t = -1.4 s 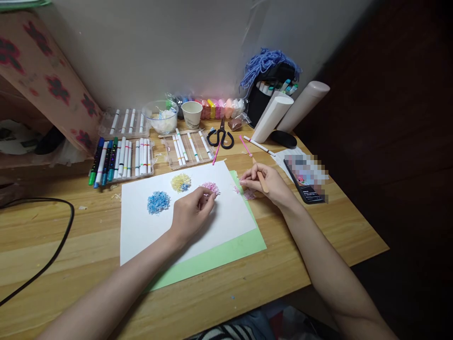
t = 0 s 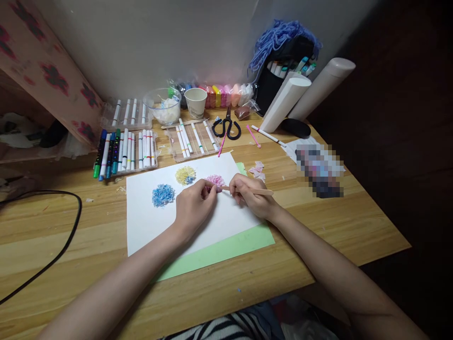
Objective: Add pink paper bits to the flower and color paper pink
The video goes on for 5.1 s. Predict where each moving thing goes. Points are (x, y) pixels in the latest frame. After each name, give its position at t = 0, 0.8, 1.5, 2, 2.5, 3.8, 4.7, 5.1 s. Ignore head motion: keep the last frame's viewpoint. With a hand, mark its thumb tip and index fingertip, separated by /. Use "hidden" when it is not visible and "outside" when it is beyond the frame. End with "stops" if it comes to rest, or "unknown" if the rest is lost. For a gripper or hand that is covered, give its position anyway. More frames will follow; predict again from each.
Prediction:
pointed wooden craft stick: (249, 191) (244, 190) (287, 162) (270, 172) (269, 174) (251, 189) (259, 189) (249, 190)
pink paper bit: hidden hidden (258, 174) (258, 167) (242, 181) (226, 193) (219, 192) (221, 190)
left hand: (215, 187)/(213, 191) (212, 183)/(212, 187) (206, 181)/(211, 186) (207, 183)/(212, 189) (218, 190)/(219, 191) (222, 199)/(223, 199) (211, 190)/(211, 192) (211, 190)/(211, 192)
right hand: (235, 180)/(233, 195) (229, 180)/(230, 195) (262, 148)/(254, 159) (258, 173)/(263, 174) (243, 181)/(256, 178) (228, 195)/(240, 193) (242, 180)/(240, 196) (232, 184)/(231, 195)

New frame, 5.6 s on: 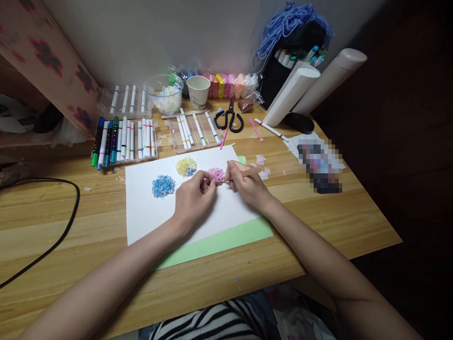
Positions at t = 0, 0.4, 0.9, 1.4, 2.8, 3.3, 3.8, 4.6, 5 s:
pointed wooden craft stick: (243, 175) (274, 159) (279, 161) (280, 156) (242, 183) (255, 187) (246, 186) (238, 175) (256, 163)
pink paper bit: (260, 160) (260, 160) (260, 160) (264, 156) (219, 185) (221, 182) (221, 182) (219, 179) hidden
right hand: (228, 161)/(228, 180) (272, 138)/(254, 163) (263, 162)/(264, 162) (267, 156)/(267, 156) (221, 184)/(228, 184) (238, 178)/(238, 189) (230, 178)/(231, 188) (224, 167)/(228, 180) (242, 150)/(243, 171)

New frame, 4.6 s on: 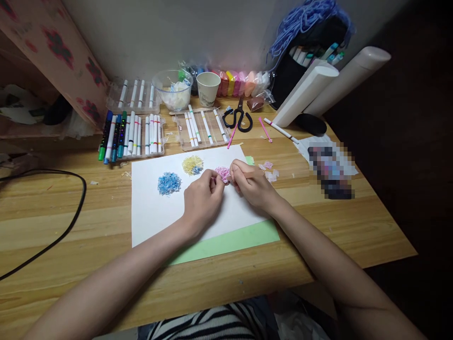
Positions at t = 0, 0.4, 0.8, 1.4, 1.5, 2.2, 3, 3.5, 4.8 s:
pointed wooden craft stick: (246, 176) (268, 164) (296, 160) (279, 170) (262, 182) (282, 175) (261, 179) (261, 178) (261, 172)
pink paper bit: (268, 164) (268, 164) (268, 164) (251, 178) (236, 187) (232, 188) (231, 185) (231, 180) (229, 178)
left hand: (219, 178)/(219, 183) (217, 178)/(219, 183) (227, 189)/(229, 194) (229, 186)/(228, 195) (230, 188)/(227, 193) (225, 187)/(223, 192) (228, 185)/(225, 187) (226, 179)/(224, 184) (221, 178)/(220, 188)
right hand: (232, 167)/(236, 180) (254, 150)/(252, 171) (277, 156)/(279, 160) (253, 176)/(267, 171) (242, 186)/(251, 183) (270, 162)/(256, 181) (246, 172)/(246, 186) (245, 169)/(243, 183) (254, 157)/(247, 176)

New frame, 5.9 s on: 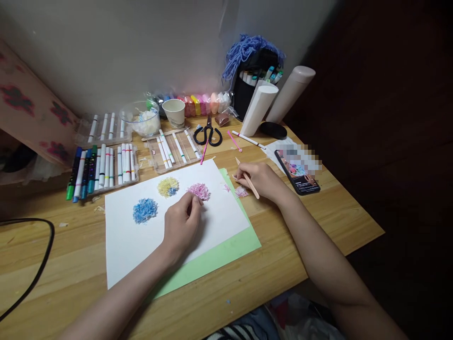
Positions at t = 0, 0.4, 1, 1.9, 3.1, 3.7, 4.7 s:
pointed wooden craft stick: (248, 178) (242, 181) (247, 178) (246, 176) (231, 206) (219, 202) (255, 164)
pink paper bit: (239, 179) (226, 185) (233, 176) (228, 177) (196, 201) (195, 202) hidden
left hand: (197, 198)/(200, 208) (194, 202)/(197, 213) (184, 202)/(188, 213) (182, 201)/(187, 212) (190, 203)/(191, 207) (190, 202)/(190, 207) (179, 197)/(187, 202)
right hand: (239, 180)/(240, 181) (227, 182)/(233, 182) (238, 181)/(240, 182) (232, 177)/(239, 178) (214, 197)/(202, 203) (200, 200)/(205, 208) (232, 154)/(227, 162)

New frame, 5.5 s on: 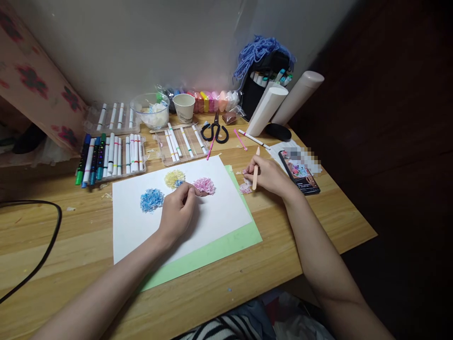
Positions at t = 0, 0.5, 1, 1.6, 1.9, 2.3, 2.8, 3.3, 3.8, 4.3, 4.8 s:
pointed wooden craft stick: (256, 169) (264, 175) (256, 173) (229, 193) (241, 175) (241, 190) (227, 201) (223, 202) (220, 197) (214, 186) (214, 187)
pink paper bit: (246, 187) (247, 184) (241, 184) (215, 198) (210, 199) (205, 200) (198, 199) stops
left hand: (193, 189)/(198, 197) (193, 190)/(198, 198) (196, 192)/(201, 199) (211, 201)/(209, 204) (205, 201)/(205, 204) (201, 202)/(199, 205) (194, 200)/(192, 204) (192, 198)/(191, 202) (187, 193)/(187, 200) stops
right hand: (245, 176)/(252, 173) (252, 184)/(261, 179) (240, 183)/(252, 176) (214, 203)/(226, 196) (226, 182)/(237, 180) (219, 187)/(222, 190) (214, 196)/(214, 194) (212, 197)/(211, 195) (210, 192)/(209, 192) (204, 183)/(205, 186) (203, 185)/(204, 189)

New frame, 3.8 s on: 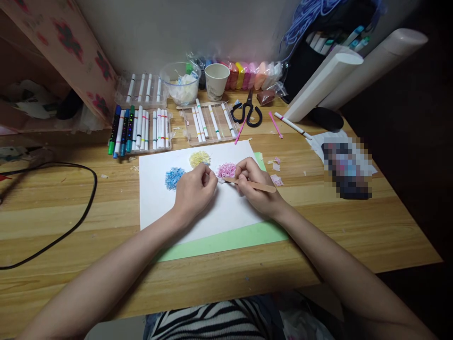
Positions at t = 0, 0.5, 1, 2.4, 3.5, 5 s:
pointed wooden craft stick: (250, 184) (246, 171) (245, 173) (308, 148) (272, 169) (257, 190)
pink paper bit: hidden hidden hidden (261, 178) (262, 176) (227, 181)
left hand: (212, 175)/(211, 183) (211, 175)/(211, 182) (211, 175)/(210, 183) (213, 177)/(213, 184) (218, 175)/(217, 183) (220, 185)/(218, 186)
right hand: (238, 177)/(238, 178) (234, 167)/(235, 170) (232, 168)/(234, 173) (279, 130)/(270, 138) (264, 178)/(269, 179) (251, 176)/(242, 195)

